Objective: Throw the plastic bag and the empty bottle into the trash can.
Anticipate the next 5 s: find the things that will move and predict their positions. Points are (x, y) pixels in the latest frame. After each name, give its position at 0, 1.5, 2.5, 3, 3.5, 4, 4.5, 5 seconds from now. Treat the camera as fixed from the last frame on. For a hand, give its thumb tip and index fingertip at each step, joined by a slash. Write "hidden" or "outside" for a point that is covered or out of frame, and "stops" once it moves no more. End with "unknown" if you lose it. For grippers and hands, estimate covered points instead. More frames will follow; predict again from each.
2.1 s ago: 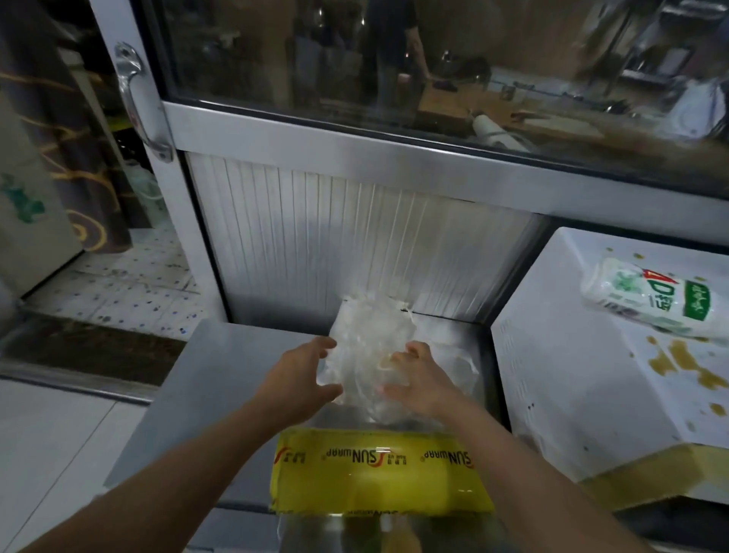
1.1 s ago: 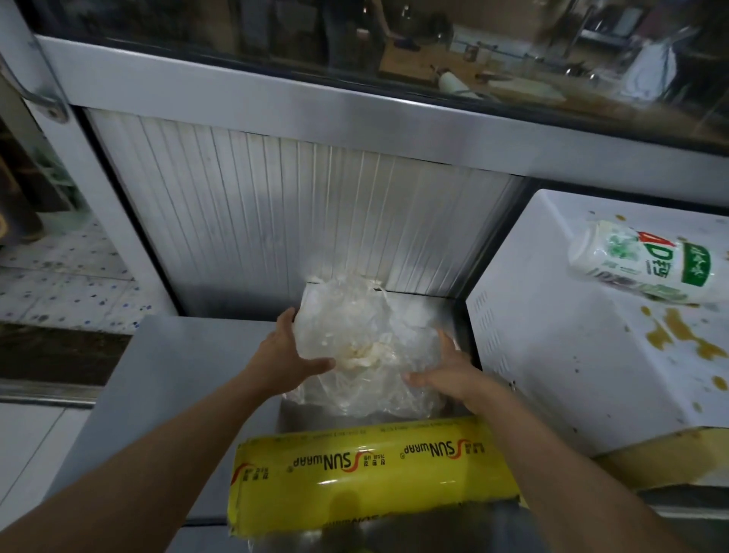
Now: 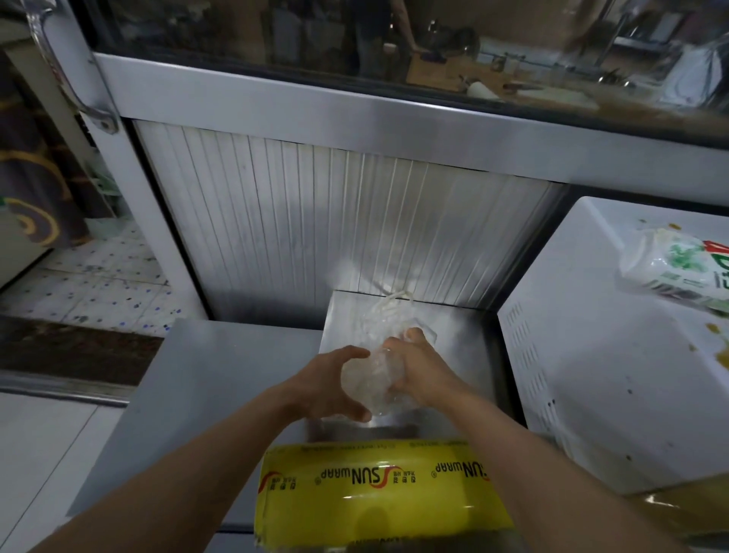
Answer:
clear plastic bag: (376, 371) outside outside hidden hidden hidden hidden hidden
white drink bottle with green label: (681, 269) (681, 269) outside outside hidden hidden hidden hidden
left hand: (371, 414)/(370, 348) outside outside outside unknown
right hand: (383, 381)/(384, 343) outside outside unknown

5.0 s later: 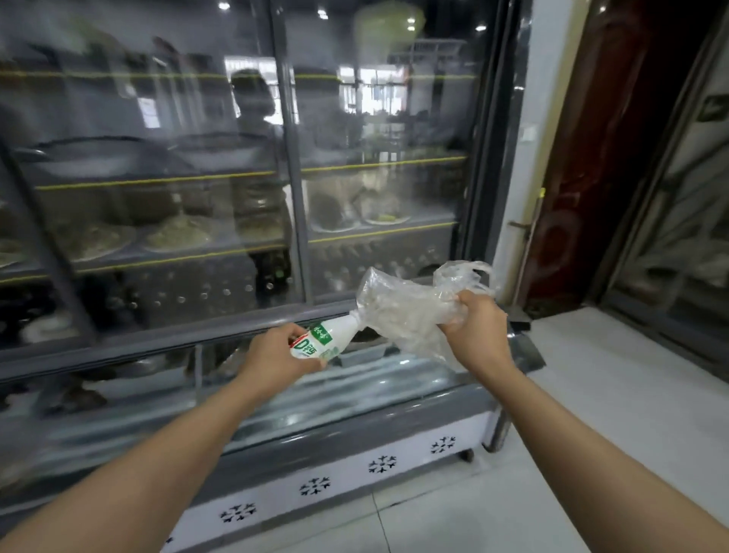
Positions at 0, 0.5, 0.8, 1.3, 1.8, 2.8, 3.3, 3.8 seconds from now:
clear plastic bag: (416, 310) (542, 287) (605, 285) (703, 276) (660, 251) (583, 232) (544, 249) (517, 279)
white drink bottle with green label: (322, 339) (453, 296) (515, 286) (613, 278) (595, 254) (558, 233) (524, 251) (504, 276)
left hand: (325, 364)/(311, 339) (452, 315)/(443, 296) (511, 303)/(505, 286) (614, 291)/(600, 277) (597, 264)/(583, 256) (560, 243)/(551, 239) (527, 257)/(518, 257) (511, 277)/(500, 279)
right hand: (444, 318)/(447, 315) (571, 297)/(569, 293) (632, 300)/(636, 296) outside (681, 257)/(682, 257) (596, 231)/(598, 229) (554, 249)/(552, 245) (527, 280)/(523, 275)

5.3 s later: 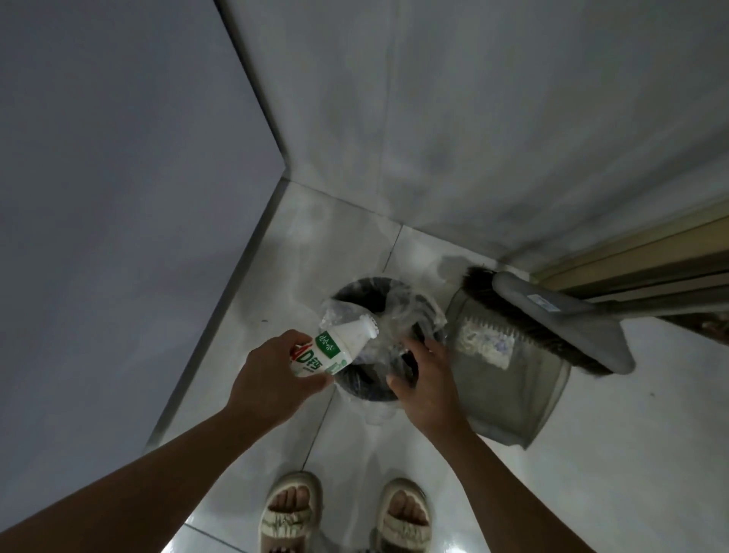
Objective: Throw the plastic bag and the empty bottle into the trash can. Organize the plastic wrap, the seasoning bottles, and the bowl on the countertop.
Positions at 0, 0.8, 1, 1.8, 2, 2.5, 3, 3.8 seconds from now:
clear plastic bag: (396, 325) (413, 328) (413, 328) hidden hidden hidden hidden hidden
white drink bottle with green label: (334, 347) (379, 337) (379, 339) (370, 353) (370, 353) (370, 353) hidden hidden
left hand: (332, 376)/(315, 345) (383, 354)/(369, 311) (381, 346)/(364, 297) unknown
right hand: (389, 376)/(404, 335) (407, 375)/(434, 332) (413, 380)/(439, 328) unknown

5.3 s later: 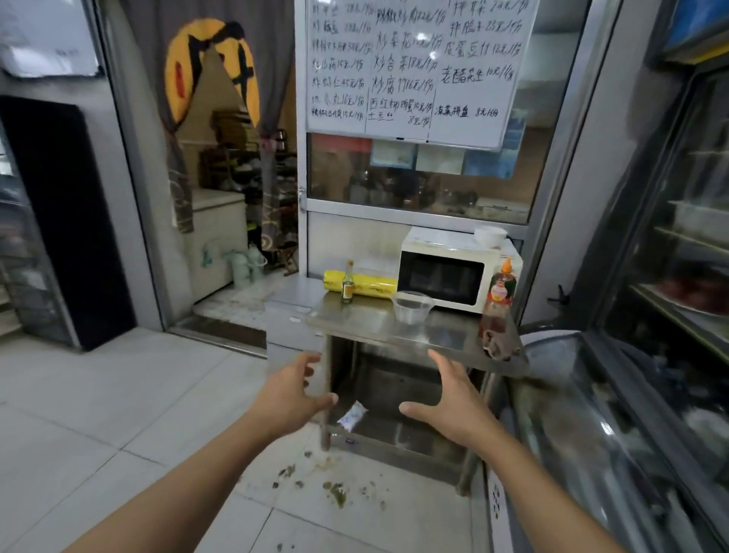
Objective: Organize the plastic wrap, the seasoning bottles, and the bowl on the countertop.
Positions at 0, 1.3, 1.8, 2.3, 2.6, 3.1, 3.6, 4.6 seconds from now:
yellow plastic wrap roll: (361, 284) (361, 284) (361, 284) (361, 284) (361, 284) (361, 284) (357, 286) (359, 255)
left hand: (337, 394)/(320, 353) (277, 270)/(274, 258) (283, 258)/(283, 248) (290, 254)/(296, 248) (306, 261)/(315, 255) (322, 274)/(335, 270) (327, 276)/(340, 273) (350, 225)/(354, 225)
right hand: (399, 402)/(430, 343) (299, 269)/(320, 251) (300, 261)/(321, 249) (303, 262)/(326, 253) (315, 267)/(336, 259) (319, 279)/(341, 267) (322, 283)/(341, 267) (336, 236)/(355, 225)

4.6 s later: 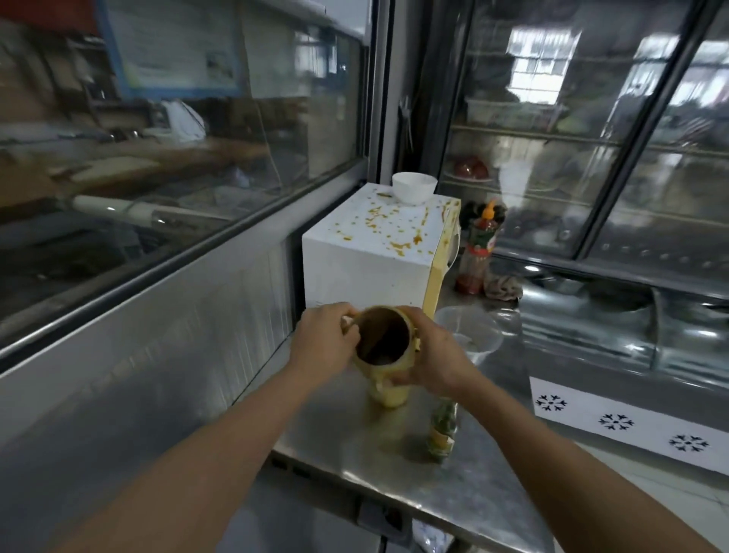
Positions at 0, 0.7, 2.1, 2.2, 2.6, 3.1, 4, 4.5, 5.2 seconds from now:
yellow plastic wrap roll: (386, 359) (395, 330) (323, 299) (315, 295) (304, 290) (306, 288) stops
left hand: (356, 323)/(363, 315) (391, 260)/(391, 250) (343, 293)/(311, 260) (335, 286)/(301, 258) (320, 279)/(284, 253) (327, 279)/(286, 257) (320, 284)/(279, 265) (346, 312)/(302, 283) (469, 417)/(431, 375)
right hand: (383, 383)/(391, 310) (407, 294)/(409, 253) (315, 252)/(317, 218) (306, 246)/(309, 216) (298, 243)/(298, 211) (302, 244)/(302, 213) (303, 252)/(306, 207) (355, 277)/(358, 225) (479, 382)/(485, 324)

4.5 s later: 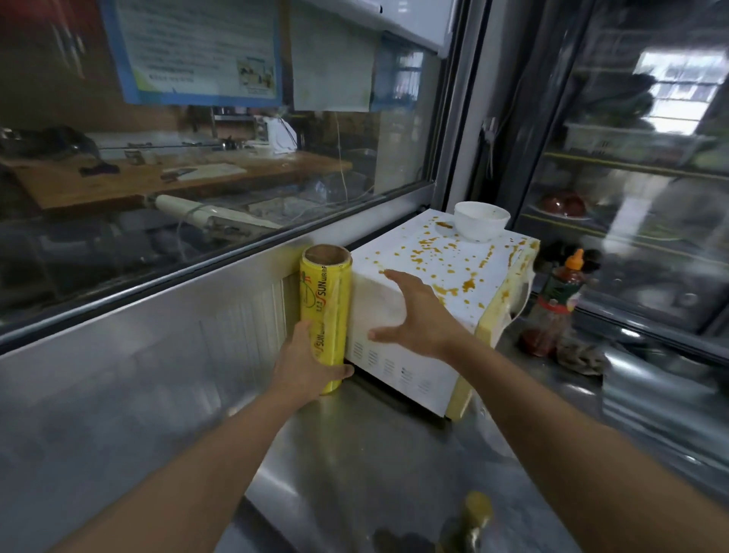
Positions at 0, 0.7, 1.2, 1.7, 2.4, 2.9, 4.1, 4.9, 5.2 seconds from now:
small glass seasoning bottle with gold cap: (469, 526) (469, 526) (454, 541) (390, 474) (299, 370) (294, 369) stops
left hand: (354, 369)/(314, 322) outside/(447, 489) (483, 542)/(468, 518) (407, 460)/(390, 444) (309, 349)/(295, 344) (306, 350)/(291, 345) (557, 477)/(513, 429) (582, 377)/(547, 348) (571, 356)/(539, 337)
right hand: (366, 332)/(385, 266) (506, 550)/(535, 447) outside/(527, 461) (442, 472)/(445, 396) (357, 382)/(366, 338) (352, 378)/(363, 337) (658, 510)/(653, 427) (654, 389)/(660, 344) (614, 340)/(621, 304)

